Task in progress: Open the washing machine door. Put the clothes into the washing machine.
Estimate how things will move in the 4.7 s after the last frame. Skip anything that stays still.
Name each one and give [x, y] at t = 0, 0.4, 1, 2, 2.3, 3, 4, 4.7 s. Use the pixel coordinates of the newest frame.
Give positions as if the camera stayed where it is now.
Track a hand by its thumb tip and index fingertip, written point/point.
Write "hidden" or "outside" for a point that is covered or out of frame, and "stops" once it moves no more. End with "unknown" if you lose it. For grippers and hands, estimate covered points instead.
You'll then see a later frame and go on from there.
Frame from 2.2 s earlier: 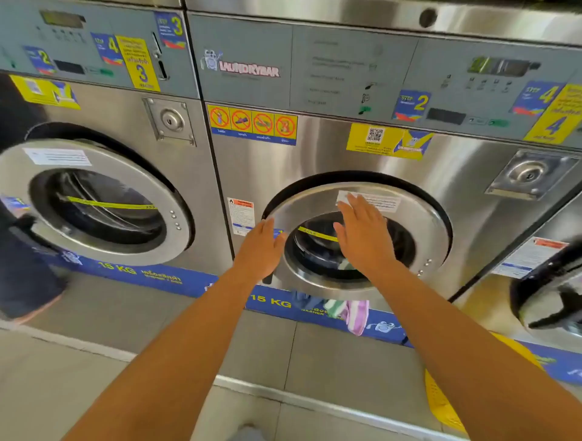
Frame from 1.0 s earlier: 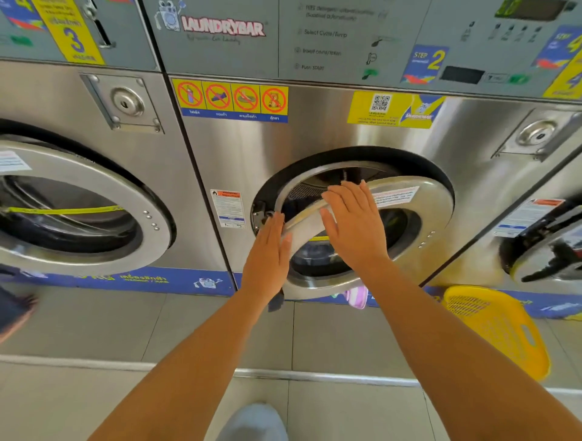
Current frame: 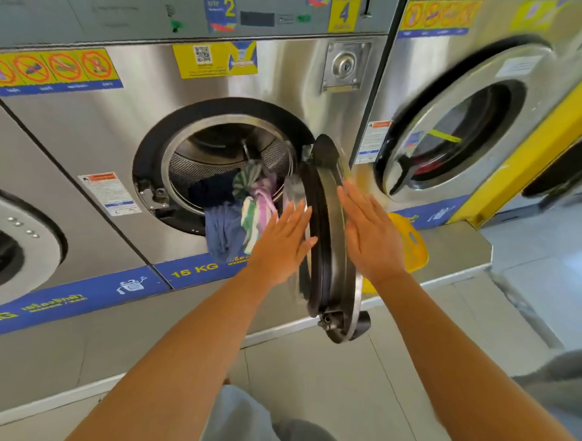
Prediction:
round steel washing machine door: [329, 241] [348, 234] [371, 228] [332, 219] stops
dark blue garment: [221, 216] [221, 216] [221, 216] [221, 216] [221, 216] [213, 179] [204, 143] [211, 163]
green and white striped towel: [248, 205] [248, 205] [248, 205] [248, 205] [248, 205] [248, 205] [248, 205] [231, 177]
left hand: [311, 237]/[305, 207] [340, 238]/[339, 206] [344, 235]/[349, 206] [222, 230]/[218, 216] [233, 224]/[226, 202] [228, 226]/[222, 214] [186, 156]/[174, 153] [249, 223]/[249, 197]
right hand: [351, 216]/[344, 186] [374, 212]/[390, 180] [382, 199]/[407, 171] [248, 220]/[251, 206] [247, 216]/[250, 195] [249, 215]/[248, 199] [249, 215]/[249, 199] [256, 218]/[261, 194]

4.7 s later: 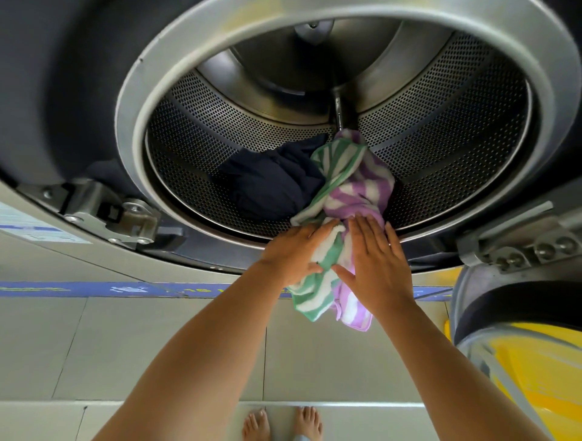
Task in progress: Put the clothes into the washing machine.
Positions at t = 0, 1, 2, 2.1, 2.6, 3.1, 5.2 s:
dark blue garment: [271, 180] [271, 180] [271, 180] [271, 180] [262, 188] [276, 185] [244, 173]
green and white striped towel: [323, 227] [276, 152] [308, 180] [306, 179] [295, 176] [320, 188] [306, 184]
purple and white striped towel: [361, 218] [329, 203] [377, 166] [375, 164] [375, 178] [386, 166] [372, 167]
left hand: [321, 271]/[333, 219] [242, 137]/[248, 101] [286, 196]/[281, 174] [274, 190]/[267, 170] [264, 178]/[252, 165] [296, 209]/[290, 162] [280, 209]/[274, 160]
right hand: [338, 267]/[360, 222] [385, 163]/[387, 143] [347, 183]/[345, 162] [355, 184]/[359, 154] [320, 215]/[301, 189] [326, 169]/[349, 132] [331, 192]/[348, 145]

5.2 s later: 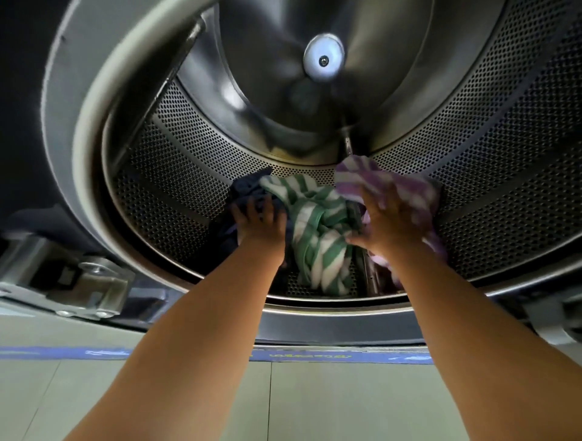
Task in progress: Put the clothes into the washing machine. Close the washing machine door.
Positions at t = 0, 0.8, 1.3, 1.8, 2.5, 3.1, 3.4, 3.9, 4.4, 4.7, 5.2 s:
purple and white striped towel: [393, 209] [416, 207] [415, 211] [415, 211] [415, 211] [415, 211] [415, 211] hidden hidden hidden hidden
left hand: [288, 258]/[281, 202] [310, 263]/[300, 241] [318, 245]/[308, 213] [327, 294]/[304, 229] unknown
right hand: [347, 238]/[365, 186] [384, 221]/[405, 222] [379, 222]/[393, 198] [416, 298]/[422, 230] unknown

